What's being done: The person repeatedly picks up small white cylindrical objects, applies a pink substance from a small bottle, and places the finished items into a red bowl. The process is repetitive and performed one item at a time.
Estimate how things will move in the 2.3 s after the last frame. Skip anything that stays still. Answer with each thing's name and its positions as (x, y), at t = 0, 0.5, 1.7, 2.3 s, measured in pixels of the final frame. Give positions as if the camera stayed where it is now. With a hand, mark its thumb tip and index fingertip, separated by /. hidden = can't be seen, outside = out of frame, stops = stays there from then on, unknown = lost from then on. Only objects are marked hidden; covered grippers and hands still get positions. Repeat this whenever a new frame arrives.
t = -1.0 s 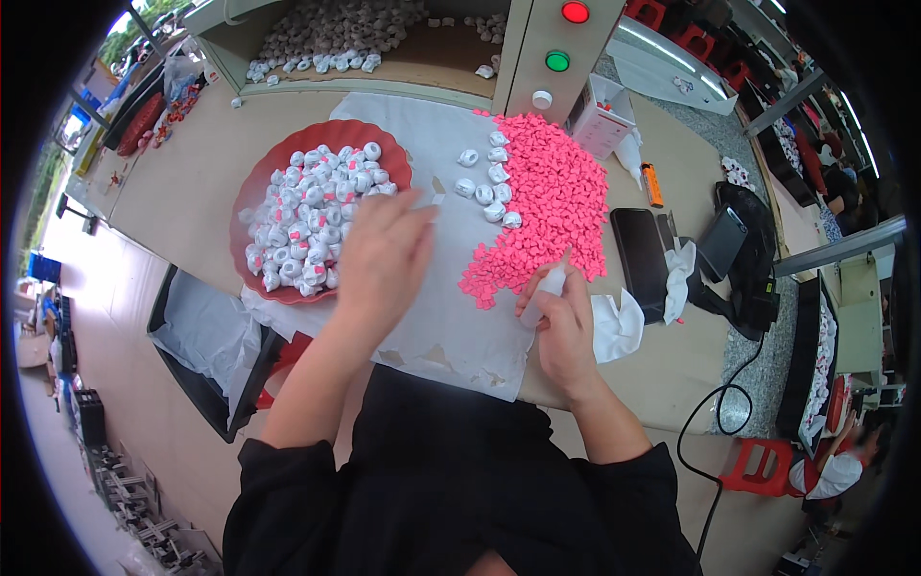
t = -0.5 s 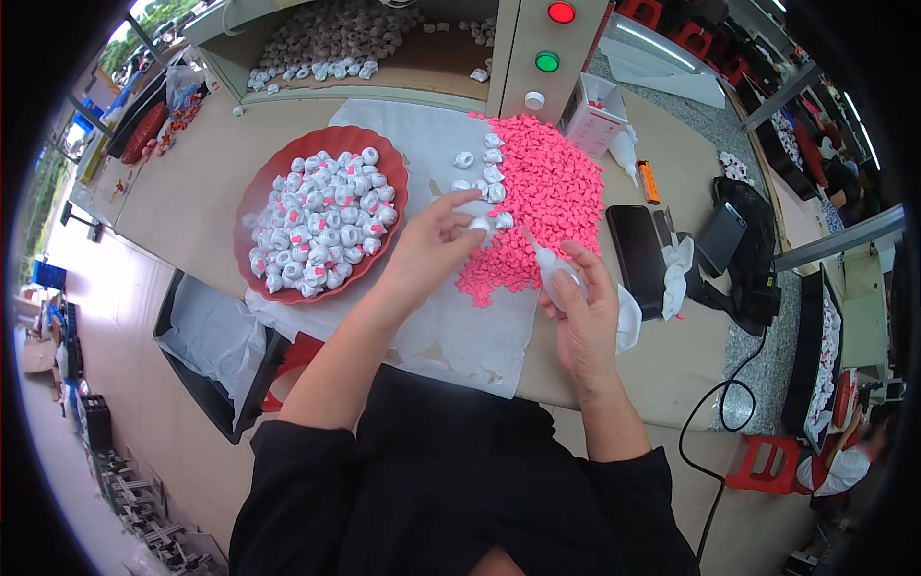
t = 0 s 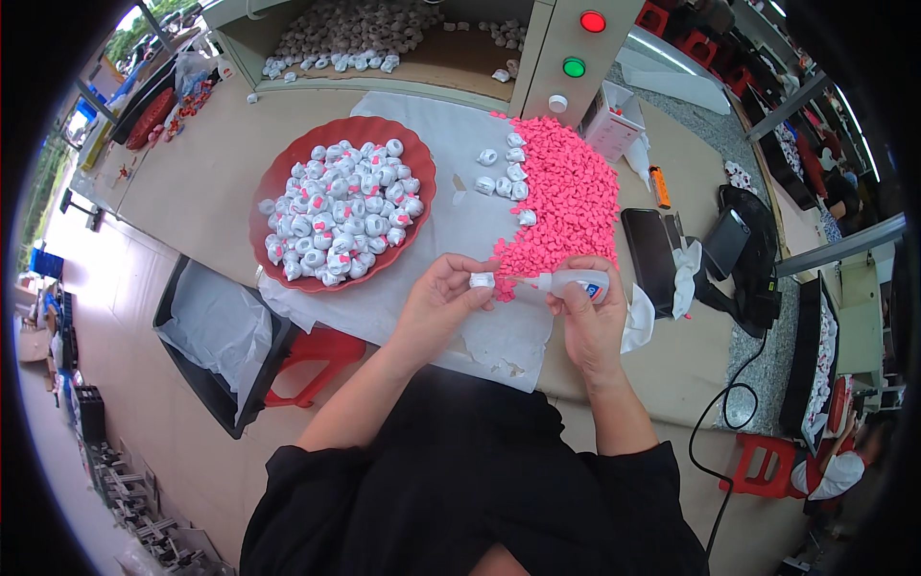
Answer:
small translucent glue bottle: (574, 284) (564, 298) (557, 302) (557, 304)
right hand: (568, 286)/(573, 266) (553, 303)/(566, 284) (540, 312)/(559, 289) (538, 312)/(559, 290)

